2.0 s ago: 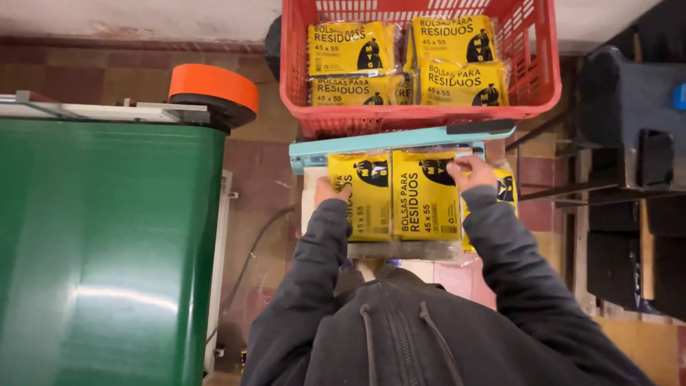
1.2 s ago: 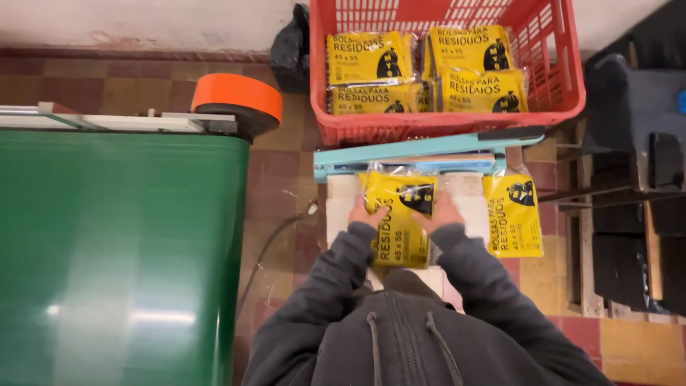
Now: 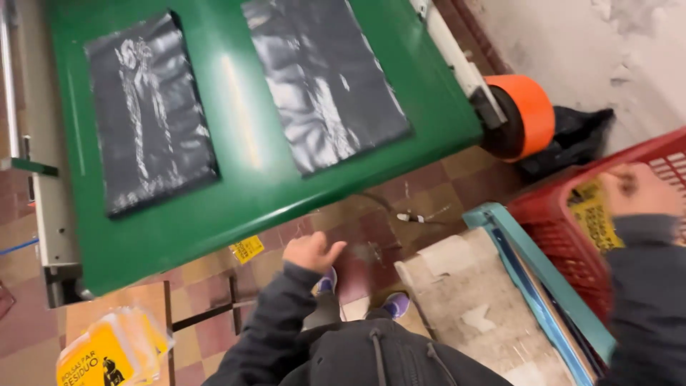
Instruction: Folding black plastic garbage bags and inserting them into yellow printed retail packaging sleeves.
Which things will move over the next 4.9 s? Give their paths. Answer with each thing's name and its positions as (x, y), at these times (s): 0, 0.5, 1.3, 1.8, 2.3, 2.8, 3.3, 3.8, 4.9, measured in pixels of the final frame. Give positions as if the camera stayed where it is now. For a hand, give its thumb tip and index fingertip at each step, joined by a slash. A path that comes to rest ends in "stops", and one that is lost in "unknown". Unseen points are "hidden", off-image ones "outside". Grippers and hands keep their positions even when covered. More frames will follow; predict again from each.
stack of black garbage bags: (325, 75) (292, 92) (291, 67) (306, 64) (298, 80) (305, 90) (307, 112) (338, 131) (312, 127)
stack of black garbage bags: (152, 113) (152, 113) (152, 113) (152, 113) (152, 113) (152, 113) (152, 113) (152, 113) (150, 146)
left hand: (343, 246)/(321, 250) (314, 209)/(304, 174) (263, 93)/(262, 94) (263, 100)/(261, 102) (265, 111)/(263, 112) (325, 116)/(312, 86) (306, 170)/(302, 171) (318, 128)/(314, 124) (118, 220)/(119, 212)
right hand: (605, 182)/(612, 186) (403, 140)/(434, 136) (366, 53)/(373, 65) (332, 36)/(336, 14) (353, 99)/(341, 90) (295, 96)/(297, 73) (307, 168)/(303, 150) (371, 160)/(380, 158) (262, 164)/(272, 185)

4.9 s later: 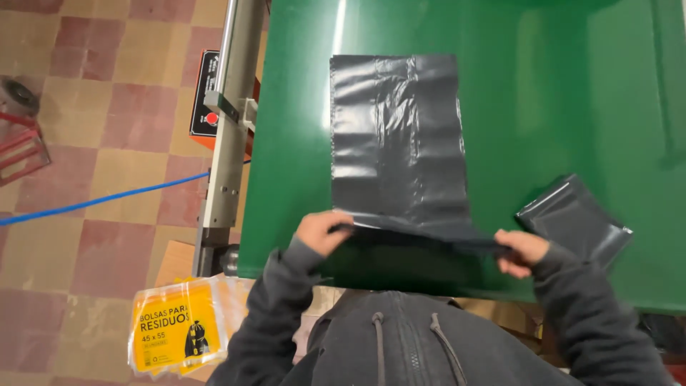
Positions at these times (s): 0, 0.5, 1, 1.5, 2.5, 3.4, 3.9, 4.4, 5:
stack of black garbage bags: (399, 155) (392, 149) (391, 174) (397, 179) (444, 197) (417, 198) (415, 188) (429, 194) (422, 212)
yellow printed packaging sleeve: (177, 325) (177, 325) (177, 325) (177, 325) (177, 325) (179, 325) (189, 316) (196, 323) (193, 327)
left hand: (349, 231)/(352, 222) (334, 147)/(331, 148) (330, 151)/(325, 153) (359, 209)/(354, 194) (417, 178)/(413, 173) (234, 322)/(211, 321) (185, 330)/(143, 338) (242, 316)/(235, 317) (197, 332)/(198, 330)
right hand: (499, 229)/(502, 259) (433, 75)/(442, 44) (451, 138)/(445, 127) (433, 213)/(426, 189) (461, 187)/(479, 148) (404, 201)/(409, 194) (396, 215)/(410, 192) (416, 211)/(430, 206) (430, 213)/(429, 210)

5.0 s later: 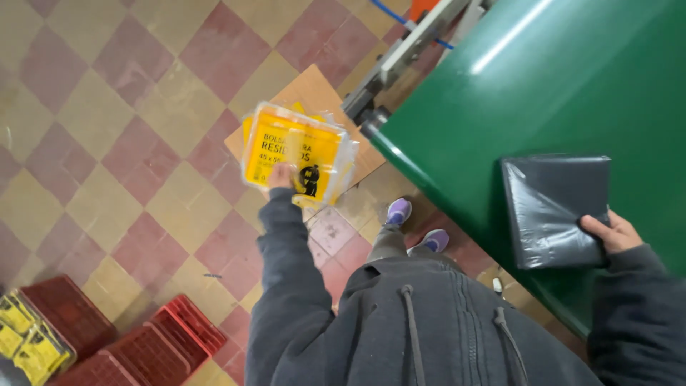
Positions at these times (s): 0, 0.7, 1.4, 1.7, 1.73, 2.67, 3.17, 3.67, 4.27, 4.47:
stack of black garbage bags: (557, 211) (569, 274) (529, 244) (532, 231) (530, 230) hidden hidden hidden hidden hidden
yellow printed packaging sleeve: (292, 153) (587, 142) (589, 131) (585, 136) (582, 135) (628, 162) (527, 158) stops
yellow printed packaging sleeve: hidden (296, 152) (296, 152) (296, 152) (296, 152) (296, 152) (289, 144) (295, 137) outside outside
left hand: (293, 160)/(292, 159) (566, 194)/(560, 186) (587, 192)/(588, 187) (508, 173)/(496, 164) (505, 173)/(494, 165) (510, 188)/(499, 180) (328, 169)/(317, 166) (326, 139)/(331, 146) outside (671, 292)/(678, 277)
right hand: (584, 218)/(580, 214) (601, 297)/(595, 280) (547, 236)/(555, 209) (585, 202)/(583, 198) (584, 199)/(581, 196) unknown

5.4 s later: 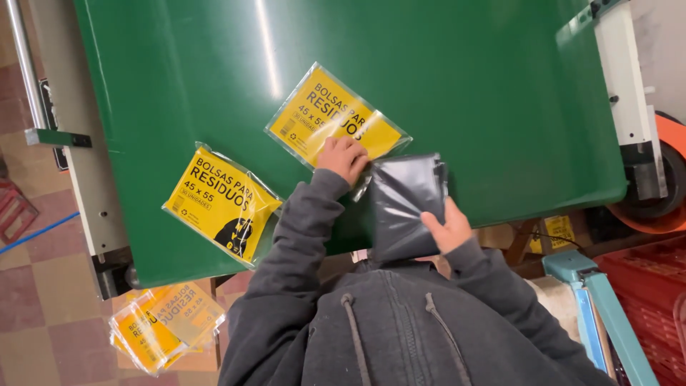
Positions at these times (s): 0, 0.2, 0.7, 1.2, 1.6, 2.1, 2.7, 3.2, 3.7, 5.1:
stack of black garbage bags: (408, 207) (380, 216) (371, 212) (374, 225) (267, 222) hidden hidden hidden hidden hidden
yellow printed packaging sleeve: (223, 204) (223, 204) (223, 204) (223, 204) (223, 204) hidden hidden (201, 230) (492, 365) (517, 333)
yellow printed packaging sleeve: (336, 125) (337, 125) (343, 125) (366, 160) (309, 180) (205, 215) (218, 204) (207, 239) outside outside
left hand: (368, 161)/(363, 155) (381, 168)/(379, 153) (327, 188)/(320, 184) (343, 218)/(345, 218) (261, 216)/(274, 223) (209, 263)/(211, 262) (254, 211)/(209, 184) (264, 256)/(213, 218) outside (567, 296)/(555, 286)
right hand: (422, 214)/(426, 193) (396, 216)/(399, 191) (402, 161)/(403, 158) (419, 191)/(421, 197) (367, 146)/(372, 157) (273, 197)/(277, 196) (288, 196)/(290, 193) (236, 304)/(234, 297) outside outside

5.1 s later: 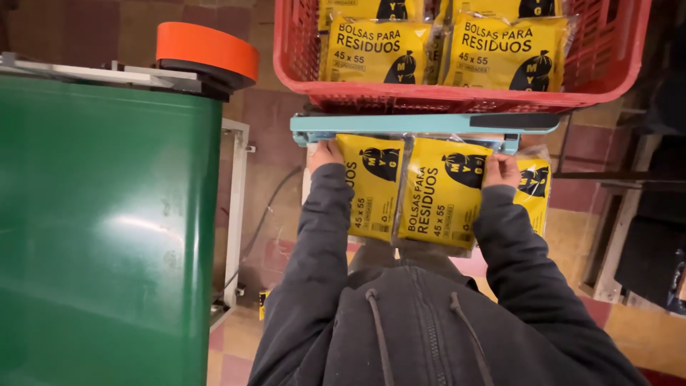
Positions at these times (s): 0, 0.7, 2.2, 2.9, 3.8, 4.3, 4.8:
yellow printed packaging sleeve: (370, 188) (365, 182) (361, 173) (359, 175) (358, 175) (358, 173) (361, 179)
light blue heat sealer: (423, 125) (423, 125) (418, 118) (407, 124) stops
left hand: (334, 139)/(330, 141) (332, 132)/(327, 137) (447, 195)/(447, 152) (424, 196)/(412, 156) (398, 198)/(375, 159) (397, 198)/(375, 160) (378, 186)/(349, 162)
right hand: (491, 156)/(493, 156) (492, 141)/(494, 144) (458, 115)/(461, 102) (446, 120)/(450, 111) stops

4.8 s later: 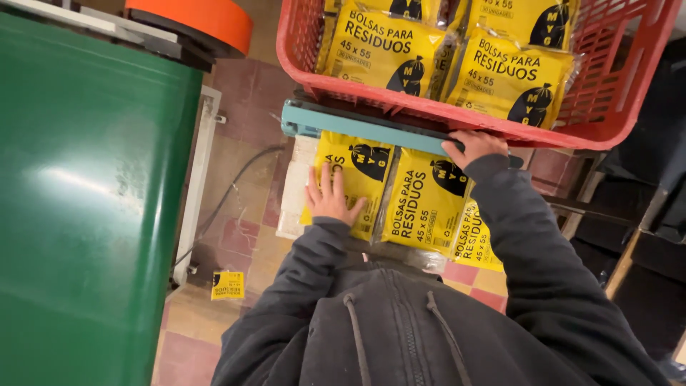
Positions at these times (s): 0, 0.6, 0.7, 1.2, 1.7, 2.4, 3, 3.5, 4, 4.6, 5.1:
yellow printed packaging sleeve: (348, 188) (353, 188) (355, 186) (356, 196) (369, 232) hidden hidden hidden hidden hidden hidden
yellow printed packaging sleeve: (426, 202) (426, 202) (426, 202) (425, 218) (367, 218) outside (260, 102) hidden hidden hidden hidden
stack of black garbage bags: hidden hidden hidden hidden hidden outside outside outside outside outside (58, 166)
left hand: (366, 199)/(340, 170) (345, 181)/(310, 156) (339, 175)/(317, 161) (337, 178)/(328, 174) (352, 232)/(348, 203) (247, 280)/(244, 288) (165, 374)/(175, 377) (155, 376)/(127, 372) (136, 290)/(86, 283) outside (13, 234)/(18, 232)
right hand: (444, 145)/(451, 136) (465, 171)/(465, 162) (470, 192)/(471, 186) (442, 213)/(442, 201) (380, 234)/(397, 177) outside (182, 227)/(171, 205) (136, 205)/(128, 178) (156, 138)/(160, 99) (39, 127)/(61, 139) outside

